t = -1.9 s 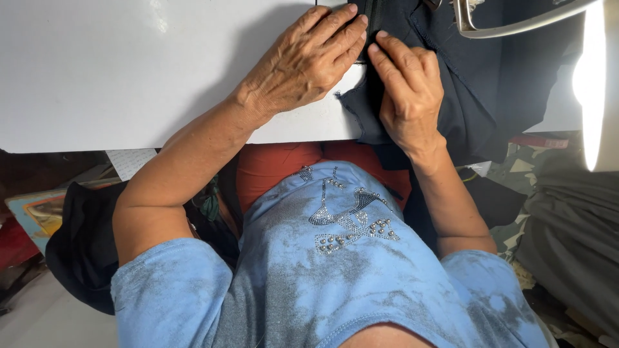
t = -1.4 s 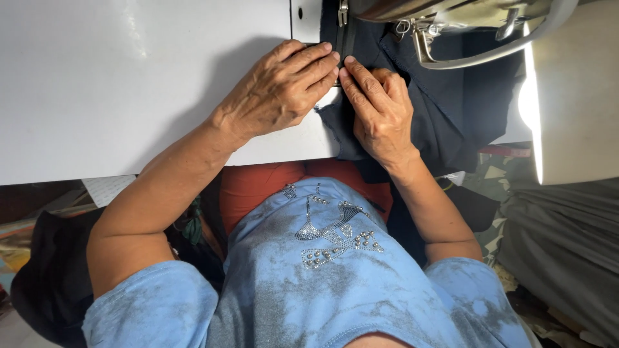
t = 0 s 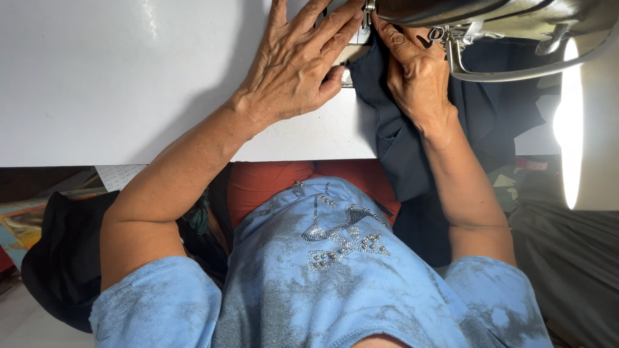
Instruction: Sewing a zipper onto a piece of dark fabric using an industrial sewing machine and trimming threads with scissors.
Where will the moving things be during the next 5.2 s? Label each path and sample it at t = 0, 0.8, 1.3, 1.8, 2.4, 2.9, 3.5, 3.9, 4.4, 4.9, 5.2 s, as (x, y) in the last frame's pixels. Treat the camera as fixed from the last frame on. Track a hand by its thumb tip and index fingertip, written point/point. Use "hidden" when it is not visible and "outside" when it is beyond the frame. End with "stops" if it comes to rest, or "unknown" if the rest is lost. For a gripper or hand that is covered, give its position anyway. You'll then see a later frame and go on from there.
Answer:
dark fabric panel with zipper: (397, 130) (409, 109) (378, 126) (381, 126) (349, 148) (290, 113) (217, 70) (204, 106) (194, 115) (192, 104) (199, 90)
large metal scissors: hidden hidden hidden hidden hidden (458, 67) (458, 67) (451, 66) (433, 138) (419, 157) (414, 144)
left hand: (343, 65)/(361, 12) (369, 208)/(388, 181) (359, 222)/(378, 205) (307, 205)/(333, 195) (274, 200)/(265, 153) unknown
right hand: (401, 36)/(376, 12) (483, 63)/(516, 37) (464, 129)/(468, 105) (494, 57)/(494, 54) (446, 167)/(455, 155) (337, 206)/(324, 202) (445, 93)/(452, 80) (452, 73)/(460, 55) (451, 184)/(464, 152) (441, 204)/(451, 174) (423, 185)/(439, 164)

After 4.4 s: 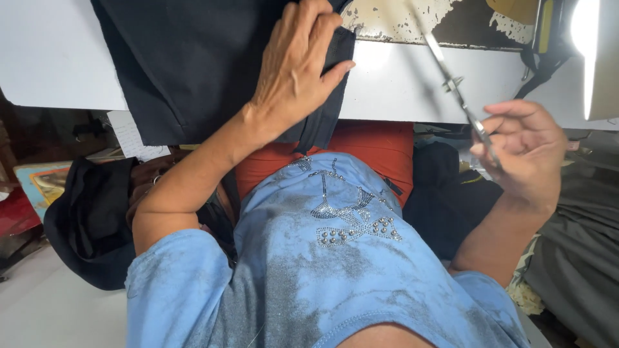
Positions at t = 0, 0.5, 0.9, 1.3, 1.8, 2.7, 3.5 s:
dark fabric panel with zipper: (208, 58) (210, 48) (220, 28) (217, 21) (210, 19) (208, 20) (204, 25)
large metal scissors: (455, 89) (438, 111) (433, 96) (429, 75) (428, 66) (442, 73) (429, 60)
left hand: (352, 66)/(335, 31) (348, 42)/(337, 18) (367, 0)/(360, 3) outside outside outside outside
right hand: (474, 144)/(489, 110) (461, 168)/(474, 135) (443, 147)/(461, 123) (447, 127)/(457, 100) (455, 117)/(462, 90) (467, 130)/(479, 92) (464, 111)/(469, 82)

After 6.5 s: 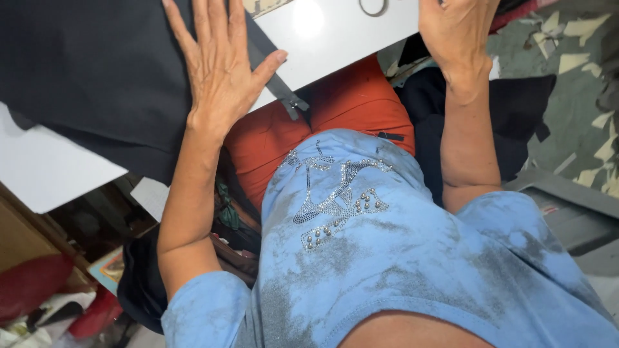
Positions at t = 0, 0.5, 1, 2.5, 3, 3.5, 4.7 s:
dark fabric panel with zipper: (106, 72) (100, 45) stops
left hand: (290, 49)/outside (308, 75)/(300, 53) (357, 142)/(354, 139) outside unknown

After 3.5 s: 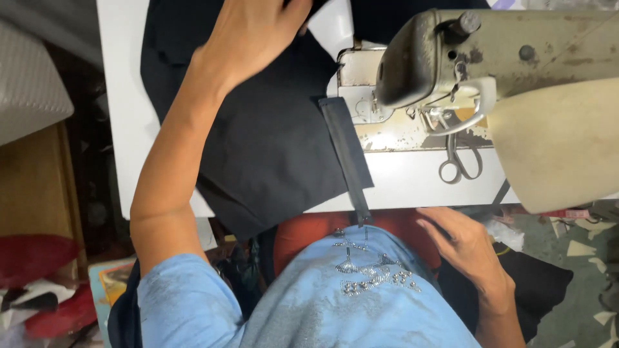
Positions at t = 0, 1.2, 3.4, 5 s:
dark fabric panel with zipper: (261, 126) (261, 126) (275, 187) (282, 187)
narrow dark fabric strip: hidden (361, 188) (392, 181) hidden
right hand: (422, 226)/(419, 210) (381, 208)/(388, 189) (386, 170)/(387, 168) (349, 134)/(354, 126)

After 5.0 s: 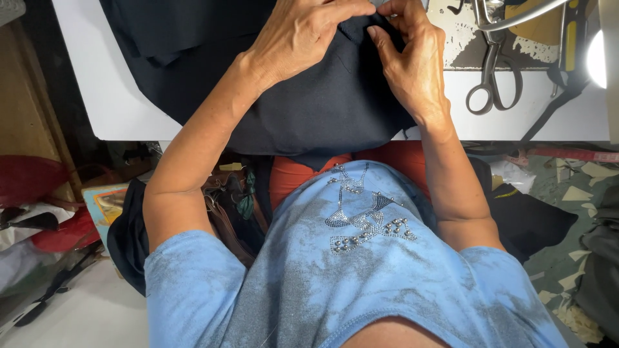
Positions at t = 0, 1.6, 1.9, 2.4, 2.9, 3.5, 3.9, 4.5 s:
dark fabric panel with zipper: (285, 97) (245, 61) (262, 71) (260, 34) (268, 40) (269, 39) (268, 39) (262, 40)
left hand: (335, 9)/(368, 10) (343, 1)/outside (347, 77)/(369, 48) (338, 31)/(372, 24) (365, 48)/(381, 50) (365, 36)/(370, 48) (366, 40)/(378, 46) (368, 43)/(378, 46)
right hand: (374, 29)/(381, 15) (385, 101)/(372, 75) (392, 75)/(384, 63) (444, 50)/(455, 28) (403, 62)/(398, 46) (403, 61)/(390, 43) (403, 59)/(390, 43) (405, 56)/(400, 39)

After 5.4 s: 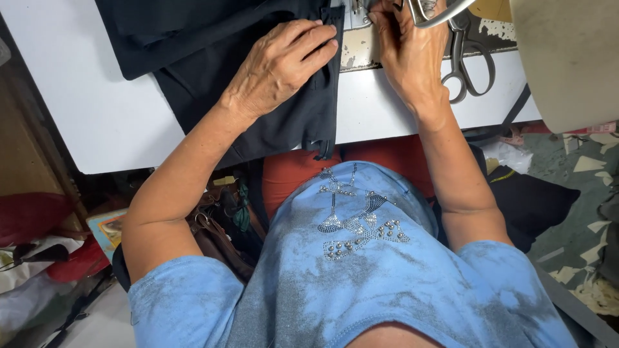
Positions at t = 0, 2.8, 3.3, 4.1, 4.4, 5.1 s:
dark fabric panel with zipper: (218, 63) (222, 65) (237, 65) (249, 71) stops
left hand: (320, 39)/(332, 43) (327, 26)/(340, 26) (338, 38)/(354, 27) (342, 40)/(357, 31) (344, 38)/(356, 29) (344, 35)/(357, 26)
right hand: (380, 12)/(380, 14) (367, 51)/(363, 35) (392, 7)/(409, 11) (398, 2)/(406, 8) (399, 8)/(405, 14) (399, 22)/(410, 33)

